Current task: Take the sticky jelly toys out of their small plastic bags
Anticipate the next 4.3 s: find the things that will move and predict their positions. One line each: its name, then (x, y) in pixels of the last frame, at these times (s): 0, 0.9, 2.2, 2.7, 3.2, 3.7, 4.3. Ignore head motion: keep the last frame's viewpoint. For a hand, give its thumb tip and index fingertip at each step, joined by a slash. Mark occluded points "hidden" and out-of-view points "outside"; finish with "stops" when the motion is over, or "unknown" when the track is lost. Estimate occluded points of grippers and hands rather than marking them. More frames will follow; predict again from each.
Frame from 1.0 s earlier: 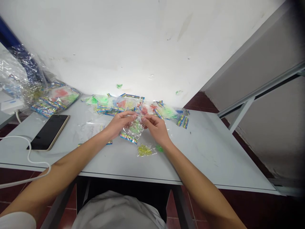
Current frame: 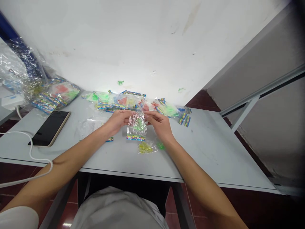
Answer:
clear header-card bag with green jelly toy: (137, 127) (140, 128) (132, 130) (134, 132) (133, 132) (132, 130) (149, 114)
left hand: (137, 113)/(137, 115) (136, 114)/(139, 115) (139, 114)/(137, 116) (140, 117)/(138, 119) (141, 120)/(139, 121) (138, 116)/(136, 118) (95, 125)/(91, 126)
right hand: (145, 116)/(144, 114) (149, 116)/(145, 115) (144, 120)/(142, 113) (140, 121)/(141, 124) (140, 121)/(141, 126) (141, 120)/(142, 127) (157, 113)/(163, 104)

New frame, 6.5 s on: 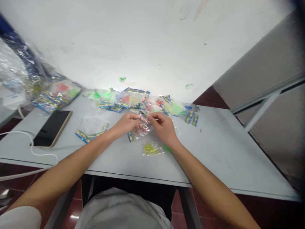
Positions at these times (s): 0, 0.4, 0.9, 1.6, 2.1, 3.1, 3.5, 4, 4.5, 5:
clear bag with blue header card: (140, 128) (142, 123) (139, 123) (138, 124) (140, 121) (141, 127) (145, 123) (145, 122) (134, 116) (135, 117)
left hand: (143, 125)/(147, 123) (146, 115)/(143, 120) (145, 117)/(142, 122) (143, 115)/(141, 116) (138, 110)/(134, 109) (144, 128)/(151, 108) (142, 127)/(148, 108) (141, 124)/(145, 106) (133, 117)/(131, 100) (133, 118)/(133, 100)
right hand: (148, 116)/(147, 119) (150, 117)/(151, 108) (150, 119)/(148, 118) (149, 123)/(144, 120) (150, 120)/(144, 113) (144, 124)/(137, 124) (149, 120)/(144, 119) (149, 118)/(145, 116) (155, 135)/(155, 133) (155, 148)/(153, 146)

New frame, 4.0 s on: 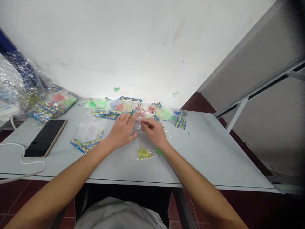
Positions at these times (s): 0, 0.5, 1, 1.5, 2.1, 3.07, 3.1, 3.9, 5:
clear bag with blue header card: (138, 127) (128, 123) (130, 123) (130, 123) (132, 128) (134, 129) (134, 129) (135, 129) (136, 133)
yellow jelly toy in small clear bag: (144, 153) (144, 153) (144, 153) (144, 154) (138, 130) (141, 129) (141, 129) (140, 129) (137, 134)
left hand: (135, 130)/(138, 113) (128, 123)/(125, 108) (128, 124)/(127, 108) (129, 124)/(126, 107) (134, 132)/(136, 113) (136, 134)/(137, 114) (136, 134)/(138, 114) (136, 134)/(139, 114) (138, 138)/(144, 118)
right hand: (142, 124)/(138, 122) (148, 139)/(148, 137) (149, 152)/(146, 150) (150, 152)/(146, 150) (142, 132)/(145, 130) (146, 128)/(143, 128) (146, 127)/(143, 128) (142, 126)/(144, 130) (140, 129)/(140, 134)

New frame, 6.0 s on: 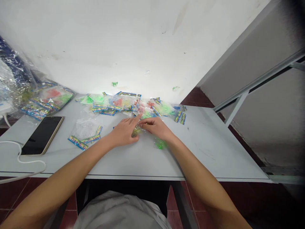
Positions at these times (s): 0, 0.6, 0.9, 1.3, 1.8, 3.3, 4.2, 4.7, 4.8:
clear bag with blue header card: (136, 130) (136, 131) (134, 131) (130, 135) (130, 136) (133, 130) (133, 129) (131, 133) (131, 133)
left hand: (137, 135)/(143, 114) (138, 136)/(144, 115) (141, 136)/(142, 113) (137, 123)/(136, 113) (138, 123)/(137, 117) (133, 115)/(136, 114) (136, 118)/(135, 119) (136, 120)/(134, 121) (135, 117)/(133, 119)
right hand: (140, 125)/(137, 127) (138, 127)/(134, 129) (138, 126)/(135, 126) (138, 125)/(140, 126) (137, 125)/(135, 126) (143, 119)/(141, 119) (140, 121)/(139, 115) (138, 122)/(139, 125) (138, 122)/(140, 126)

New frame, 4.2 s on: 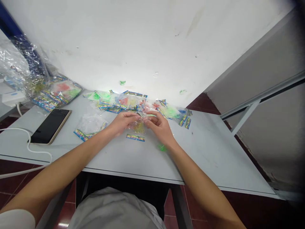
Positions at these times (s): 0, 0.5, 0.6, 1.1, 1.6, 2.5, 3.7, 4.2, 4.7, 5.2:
clear bag with blue header card: (137, 128) (135, 132) (134, 132) (153, 116) stops
yellow jelly toy in small clear bag: (139, 127) (138, 133) (137, 132) (155, 116) stops
clear bag with blue header card: hidden hidden hidden (97, 126) (98, 126) (128, 124) (130, 138) (132, 140) (131, 139) (136, 117)
green jelly toy in small clear bag: (162, 148) (162, 148) (162, 148) (162, 148) (166, 146) (143, 136) (135, 132) (135, 131) (138, 133) (147, 117)
left hand: (142, 117)/(141, 118) (141, 120)/(139, 121) (140, 117)/(138, 118) (87, 118)/(85, 119) (102, 122)/(106, 118) (126, 112)/(126, 112) (141, 118)/(143, 120) (142, 121)/(144, 128) (142, 124)/(144, 120) (134, 110)/(132, 117)
right hand: (145, 121)/(145, 115) (144, 122)/(144, 125) (143, 122)/(144, 126) (171, 113)/(172, 114) (169, 145)/(171, 140) (146, 136)/(146, 137) (140, 132)/(137, 132) (140, 132)/(137, 132) (138, 134)/(135, 136) (149, 118)/(149, 120)

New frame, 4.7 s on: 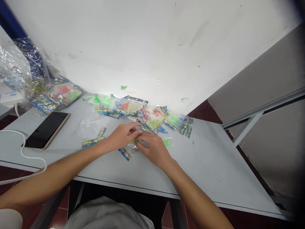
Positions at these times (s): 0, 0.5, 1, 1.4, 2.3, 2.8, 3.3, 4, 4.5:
clear bag with blue header card: (129, 147) (136, 124) (136, 124) (134, 122) (134, 129) (136, 127) (137, 127) (137, 132) (137, 133)
green jelly toy in small clear bag: (137, 141) (146, 125) (147, 129) (143, 130) (139, 134) (146, 130) (145, 129) (143, 132) (140, 134)
left hand: (141, 131)/(143, 127) (134, 117)/(131, 123) (133, 119)/(128, 126) (131, 121)/(131, 110) (133, 130)/(144, 116) (131, 127)/(138, 112) (131, 126)/(136, 112) (133, 130)/(142, 116) (133, 130)/(142, 117)
right hand: (137, 141)/(133, 144) (148, 126)/(148, 127) (149, 127)/(154, 131) (147, 128)/(150, 129) (143, 134)/(142, 135) (148, 128)/(149, 129) (146, 127)/(149, 130) (144, 128)/(147, 132) (141, 131)/(145, 129)

